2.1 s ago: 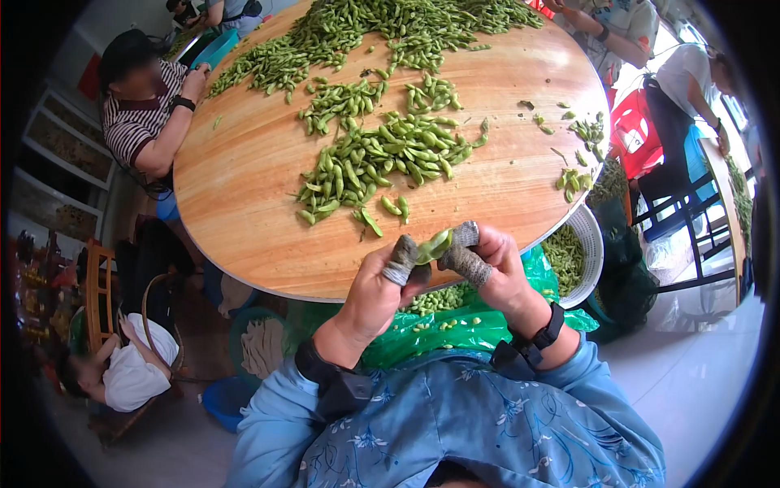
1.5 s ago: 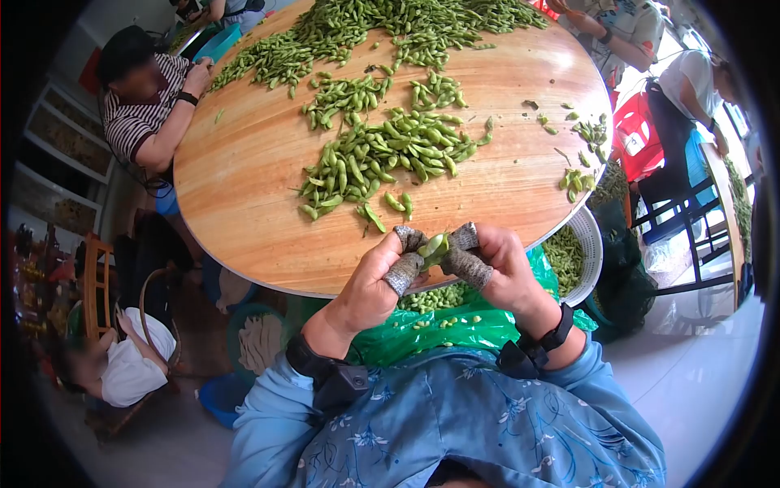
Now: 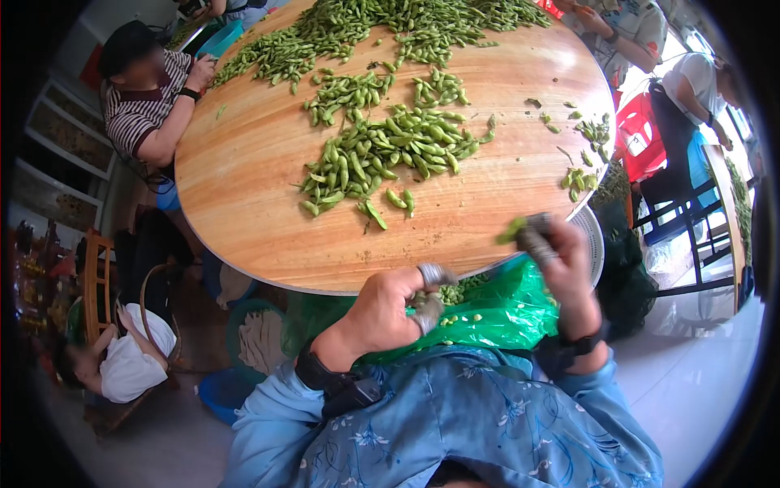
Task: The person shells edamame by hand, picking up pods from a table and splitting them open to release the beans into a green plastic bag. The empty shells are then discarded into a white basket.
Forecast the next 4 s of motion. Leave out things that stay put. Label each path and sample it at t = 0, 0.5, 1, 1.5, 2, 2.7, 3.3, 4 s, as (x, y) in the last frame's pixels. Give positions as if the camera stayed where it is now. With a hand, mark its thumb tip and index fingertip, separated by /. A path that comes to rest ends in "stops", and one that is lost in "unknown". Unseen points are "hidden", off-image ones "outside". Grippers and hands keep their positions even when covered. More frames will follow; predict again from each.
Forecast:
green edamame pod: (396, 199) (401, 197) (434, 224) (443, 231) (445, 230) (439, 247) (436, 252) (443, 248)
left hand: (441, 300)/(445, 279) (383, 203)/(390, 194) (431, 242)/(425, 227) (426, 253)/(422, 238) (425, 257)/(425, 245) (424, 256)/(429, 257) (428, 261)/(431, 246) (429, 258)/(430, 250)
right hand: (521, 236)/(517, 236) (549, 237)/(551, 233) (451, 238)/(438, 229) (456, 247)/(441, 241) (450, 247)/(442, 243) (457, 260)/(449, 260) (446, 273)/(447, 270) (461, 254)/(456, 239)

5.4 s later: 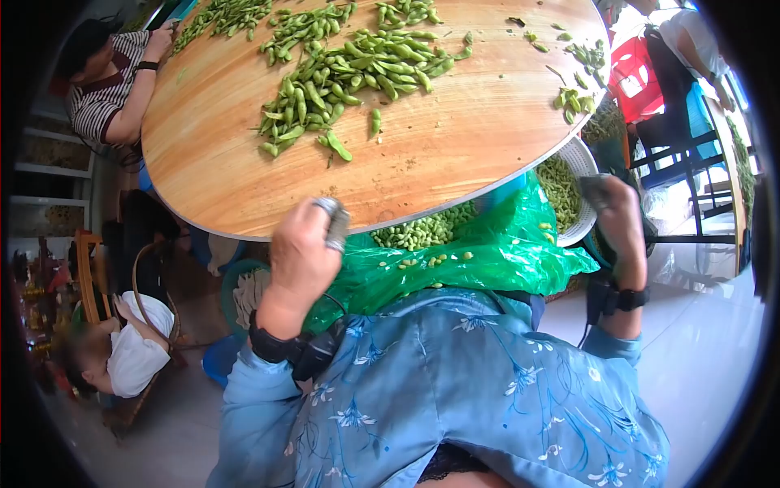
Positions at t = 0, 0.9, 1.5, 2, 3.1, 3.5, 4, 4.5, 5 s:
green edamame pod: (339, 146) (347, 133) (425, 186) (422, 178) (450, 168) (458, 175) (455, 180) (433, 197) (414, 185)
left hand: (344, 219)/(335, 210) (325, 125)/(334, 130) (405, 196)/(408, 172) (413, 198)/(412, 192) (421, 193)/(440, 159) (462, 189)/(458, 162) (439, 190)/(446, 166) (400, 176)/(426, 195) (415, 199)/(415, 186)
right hand: (588, 190)/(585, 184) (476, 202)/(457, 172) (442, 197)/(436, 188) (444, 175)/(429, 176) (481, 167)/(470, 164) (490, 175)/(477, 168) (480, 188)/(474, 182) (470, 210)/(457, 210) (435, 196)/(435, 191)

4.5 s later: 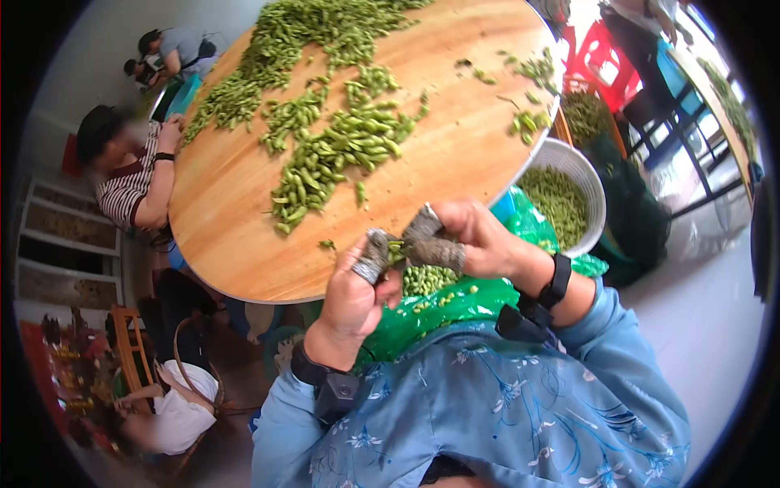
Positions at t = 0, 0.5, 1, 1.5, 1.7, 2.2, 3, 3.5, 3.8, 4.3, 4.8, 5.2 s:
green edamame pod: (361, 192) (361, 192) (361, 192) (357, 182) (351, 186) (386, 219) (396, 226) (394, 232) (393, 233) (388, 235) (392, 246) (390, 247)
left hand: (372, 236)/(395, 247) (391, 251)/(390, 241) (375, 261)/(388, 243) (364, 185)/(347, 183) (361, 192)/(353, 190) (379, 237)/(383, 225) (377, 266)/(375, 253) (383, 246)/(376, 238) (384, 245)/(373, 236) (367, 233)/(381, 241) (384, 252)/(385, 263) (378, 257)/(394, 244)
right hand: (419, 252)/(415, 254) (403, 245)/(403, 242) (406, 235)/(401, 233) (568, 187)/(565, 182) (473, 213)/(462, 197) (395, 224)/(388, 212) (402, 223)/(398, 231) (400, 232)/(397, 231) (400, 230)/(395, 227) (403, 234)/(393, 227) (400, 252)/(397, 250) (403, 256)/(398, 247)

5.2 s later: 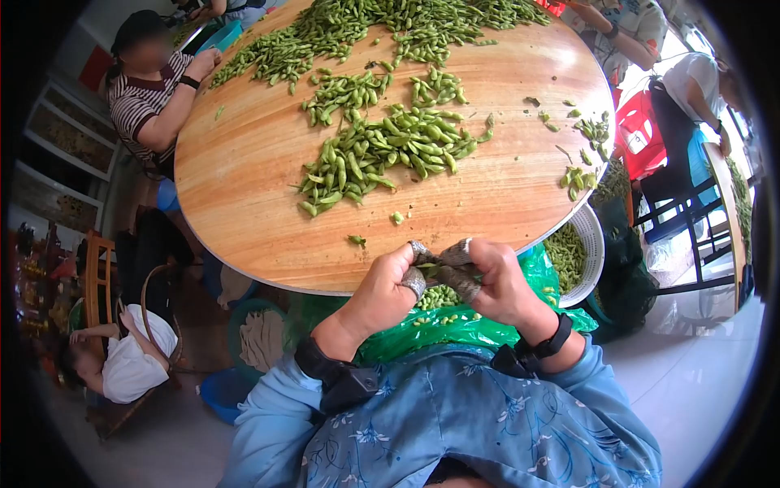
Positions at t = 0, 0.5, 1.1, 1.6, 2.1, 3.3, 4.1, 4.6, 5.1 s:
green edamame pod: (381, 181) (381, 181) (381, 181) (408, 208) (439, 242) (427, 250) (427, 253) (441, 239) (440, 238)
left hand: (417, 271)/(438, 263) (419, 263)/(412, 261) (376, 267)/(373, 252) (381, 181)/(377, 180) (428, 253)/(429, 251) (411, 268)/(419, 251) (410, 261)/(419, 252) (417, 260)/(427, 241) (411, 267)/(421, 250)
right hand: (450, 279)/(448, 269) (618, 234)/(618, 221) (392, 222)/(391, 214) (550, 215)/(538, 209) (459, 248)/(446, 243) (444, 252)/(438, 255) (435, 266)/(438, 261) (467, 236)/(460, 236) (452, 246)/(444, 247)

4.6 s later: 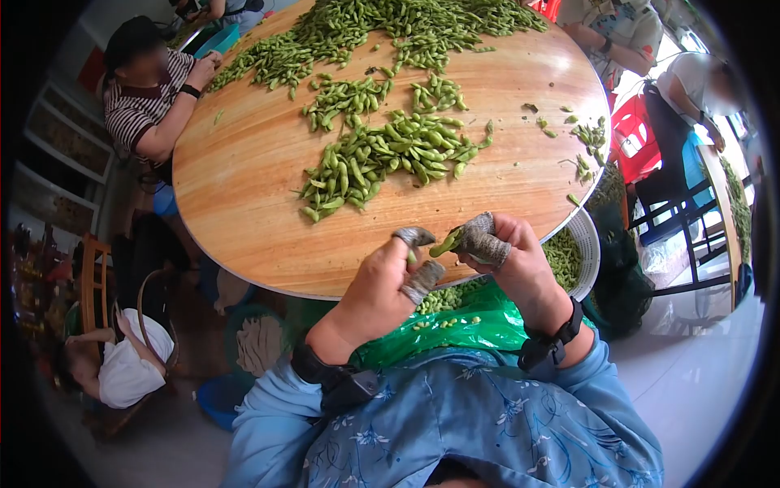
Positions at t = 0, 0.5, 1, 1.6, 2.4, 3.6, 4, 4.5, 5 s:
green edamame pod: (445, 244) (443, 243) (443, 243) (447, 257) (440, 261) hidden hidden hidden hidden
green edamame pod: hidden hidden hidden hidden hidden (377, 155) (431, 219) (436, 232) (436, 242)
left hand: (421, 264)/(431, 246) (415, 271)/(425, 255) (418, 275)/(424, 258) (422, 281)/(425, 273) (432, 274)/(437, 278) (391, 165)/(395, 162) (416, 224)/(413, 195) (421, 242)/(420, 213) (427, 250)/(426, 243)
right hand: (471, 241)/(463, 241) (457, 250)/(448, 252) (462, 254)/(447, 255) (453, 267)/(448, 270) (448, 281)/(444, 271) (471, 220)/(458, 202) (453, 230)/(443, 236) (443, 244)/(439, 247) (448, 255)/(444, 253)

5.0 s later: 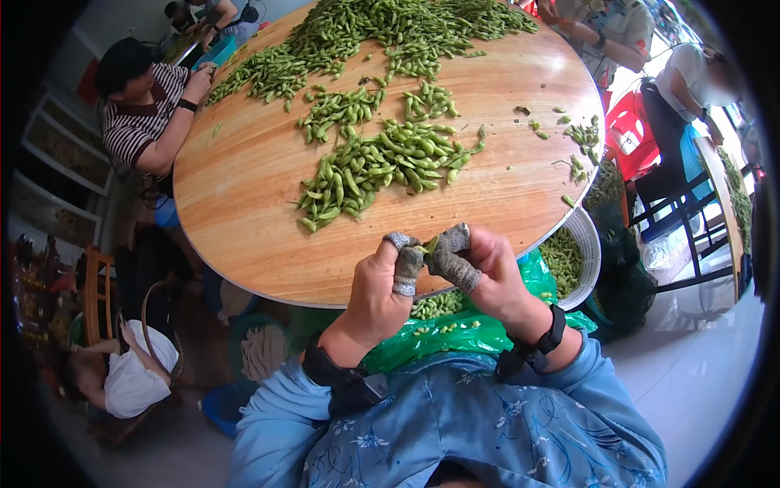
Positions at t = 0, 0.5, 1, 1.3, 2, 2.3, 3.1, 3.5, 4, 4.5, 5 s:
green edamame pod: (428, 249) (426, 278) hidden hidden hidden hidden hidden hidden hidden hidden hidden
green edamame pod: hidden hidden hidden (388, 176) (437, 240) (434, 246) (426, 258) (430, 253) (429, 254) (426, 261) (424, 268)
left hand: (419, 257)/(418, 250) (421, 284)/(433, 277) (371, 171)/(375, 165) (386, 183)/(382, 182) (414, 267)/(418, 249) (411, 268)/(413, 252) (425, 271)/(421, 259) (424, 269)/(423, 263) (418, 269)/(421, 267) (413, 266)/(421, 272) (421, 282)/(428, 273)
right hand: (439, 261)/(435, 259) (452, 292)/(446, 279) (596, 235)/(596, 219) (496, 235)/(484, 224) (454, 247)/(439, 241) (450, 247)/(439, 251) (438, 263)/(433, 260) (446, 255)/(437, 251) (436, 268)/(429, 269) (433, 282)/(432, 270) (436, 284)/(432, 277)

